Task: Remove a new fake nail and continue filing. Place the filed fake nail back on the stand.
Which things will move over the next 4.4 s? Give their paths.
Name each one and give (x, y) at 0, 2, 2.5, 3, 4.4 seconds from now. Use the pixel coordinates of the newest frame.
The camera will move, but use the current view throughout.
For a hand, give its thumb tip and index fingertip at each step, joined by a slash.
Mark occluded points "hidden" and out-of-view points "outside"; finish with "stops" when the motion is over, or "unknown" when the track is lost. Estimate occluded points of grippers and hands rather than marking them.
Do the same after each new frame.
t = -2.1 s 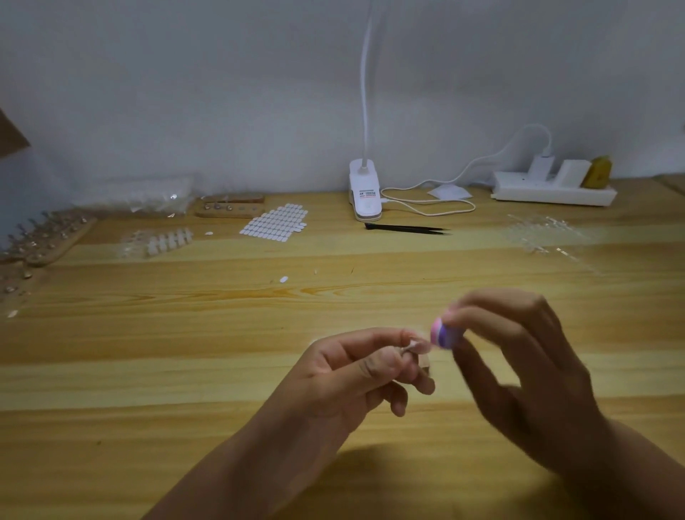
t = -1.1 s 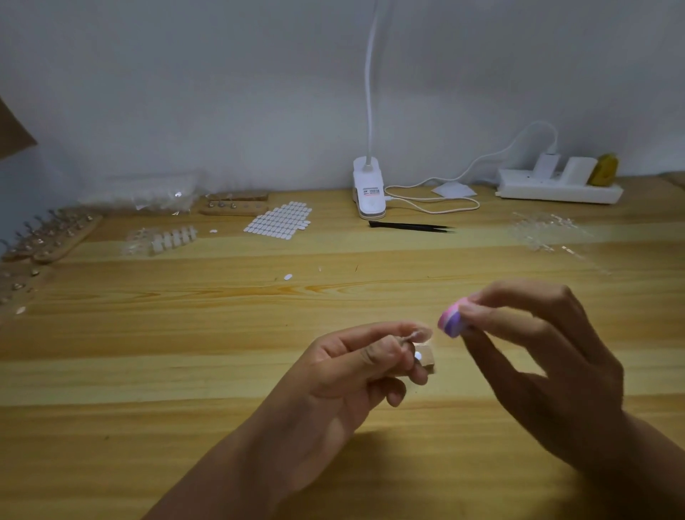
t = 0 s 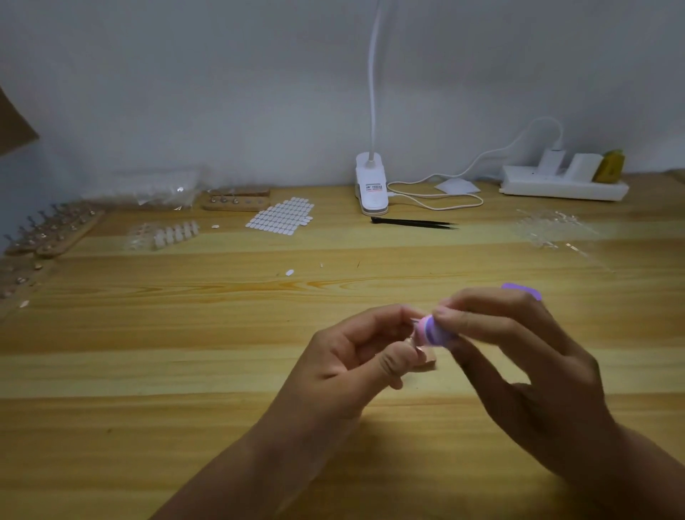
pink and purple nail buffer: (430, 331) (459, 323) stops

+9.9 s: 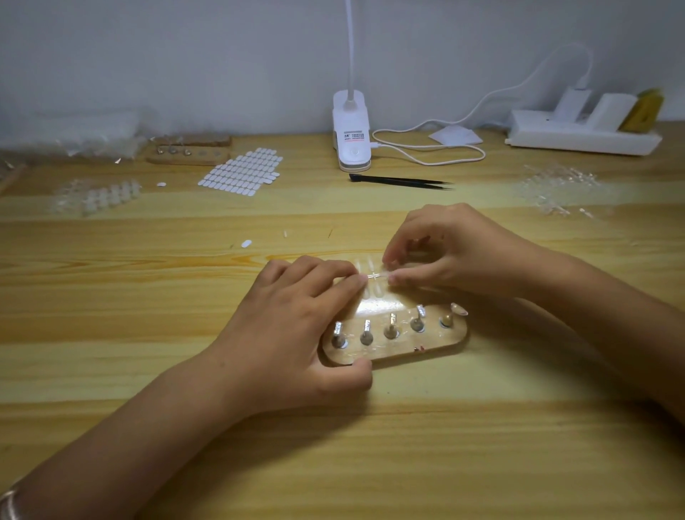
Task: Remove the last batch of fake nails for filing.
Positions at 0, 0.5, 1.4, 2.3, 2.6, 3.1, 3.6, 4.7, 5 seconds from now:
wooden nail stand: (395, 335) (394, 334) (392, 335) (391, 337) (393, 335) (393, 335) (393, 335) (381, 337) (381, 338)
strip of clear fake nails: (375, 277) (375, 275) (375, 276) (375, 275) (370, 272) (355, 269) (366, 270) stops
clear fake nail: hidden (386, 269) (425, 302) (421, 311) stops
clear fake nail: hidden hidden hidden hidden hidden (364, 274) (378, 251) (386, 317) (387, 312)
right hand: (388, 279)/(386, 265) (389, 268)/(387, 265) (420, 319)/(424, 292) (415, 341)/(408, 307) (394, 259)/(387, 252) (368, 272)/(363, 266) (380, 259)/(390, 253) (382, 345)/(388, 316) (382, 343)/(398, 323)

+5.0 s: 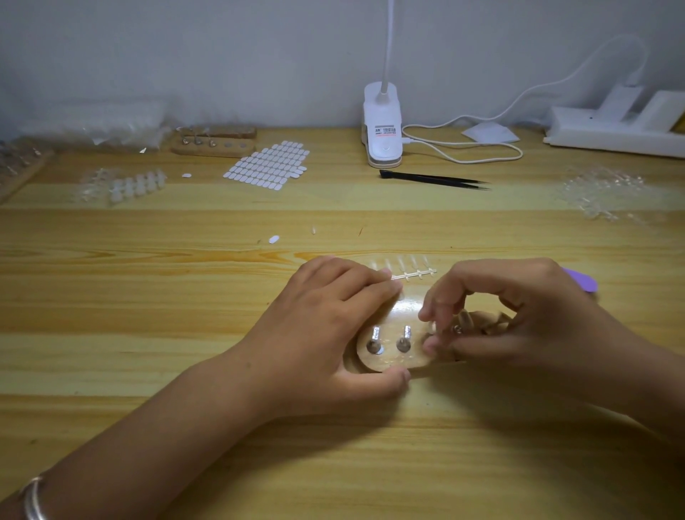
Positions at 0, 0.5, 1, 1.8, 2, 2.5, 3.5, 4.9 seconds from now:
wooden nail stand: (418, 345) (427, 345) (423, 345) (428, 345) (430, 345) (434, 342) (433, 344) (428, 336)
strip of clear fake nails: (407, 272) (407, 273) (407, 272) (407, 272) (406, 273) (407, 272) (409, 272) (382, 266)
metal nail holder peg: (431, 336) (431, 336) (432, 335) (438, 413) (447, 324) (432, 334) stops
metal nail holder peg: (462, 327) (462, 327) (462, 327) (462, 327) (462, 327) (451, 265) (463, 331) (454, 326)
left hand: (412, 377)/(400, 291) (411, 378)/(401, 289) (414, 376)/(402, 289) (415, 375)/(403, 287) (414, 374)/(402, 288) (415, 376)/(403, 291) (413, 376)/(402, 291) (402, 354)/(381, 281)
right hand: (425, 352)/(446, 332) (436, 313)/(432, 311) (428, 328)/(435, 330) (411, 412)/(404, 399) (446, 343)/(456, 328) (453, 260)/(446, 261) (460, 344)/(457, 330) (387, 268)/(384, 259)

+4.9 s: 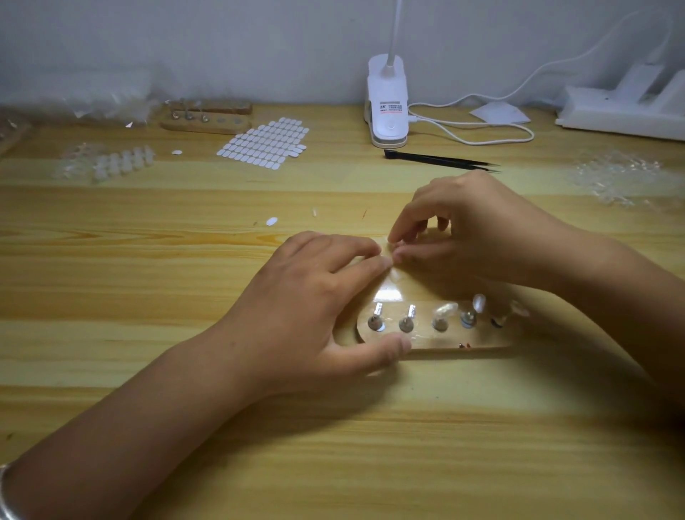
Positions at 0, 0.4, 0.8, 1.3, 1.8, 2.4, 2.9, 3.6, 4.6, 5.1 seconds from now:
pink and purple nail buffer: hidden hidden hidden hidden hidden (330, 308) (330, 308) (330, 308) (330, 308) (348, 329)
wooden nail stand: (439, 326) (439, 325) (421, 319) (398, 317) (395, 318) (438, 328) stops
strip of clear fake nails: (390, 251) (397, 250) (400, 248) (400, 249) (403, 248) (392, 244) (404, 232) (385, 248) (435, 275) (496, 310)
clear fake nail: hidden hidden hidden hidden hidden hidden hidden (390, 292) (371, 311) hidden
left hand: (412, 344)/(387, 267) (412, 342)/(389, 268) (408, 335)/(389, 269) (410, 339)/(389, 268) (412, 340)/(391, 269) (415, 350)/(395, 263) (414, 351)/(400, 259) (411, 352)/(396, 260) (398, 357)/(387, 261) (356, 362)/(343, 289)
right hand: (394, 253)/(391, 244) (418, 266)/(433, 251) (398, 337)/(412, 303) (407, 336)/(428, 322) (406, 332)/(427, 325) (390, 290)/(384, 259) (383, 248)/(387, 249) (388, 302)/(410, 287) (364, 334)/(384, 314) (500, 359)/(456, 289)

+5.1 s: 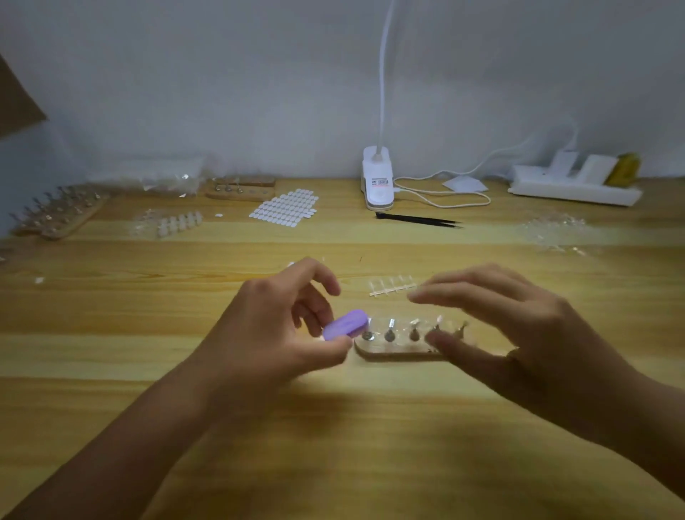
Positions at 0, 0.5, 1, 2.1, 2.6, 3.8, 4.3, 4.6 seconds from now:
pink and purple nail buffer: (346, 325) (433, 322) (430, 331) (446, 323) (425, 355) (431, 357) (525, 310) (638, 481)
metal nail holder peg: (367, 332) (367, 332) (367, 332) (411, 334) (412, 334) (421, 338) (393, 323) (402, 326)
clear fake nail: hidden hidden hidden (413, 333) (414, 333) hidden hidden (571, 511)
left hand: (351, 346)/(342, 300) (429, 332)/(429, 311) (379, 333)/(379, 296) (414, 350)/(417, 345) (427, 352)/(422, 344) (427, 356)/(429, 344) (399, 331)/(399, 325) (405, 334)/(408, 330)
right hand: (430, 332)/(409, 297) (448, 324)/(429, 315) (428, 346)/(432, 328) (453, 326)/(453, 297) (446, 350)/(441, 321) (449, 353)/(447, 323) (514, 317)/(494, 311) outside/(565, 485)

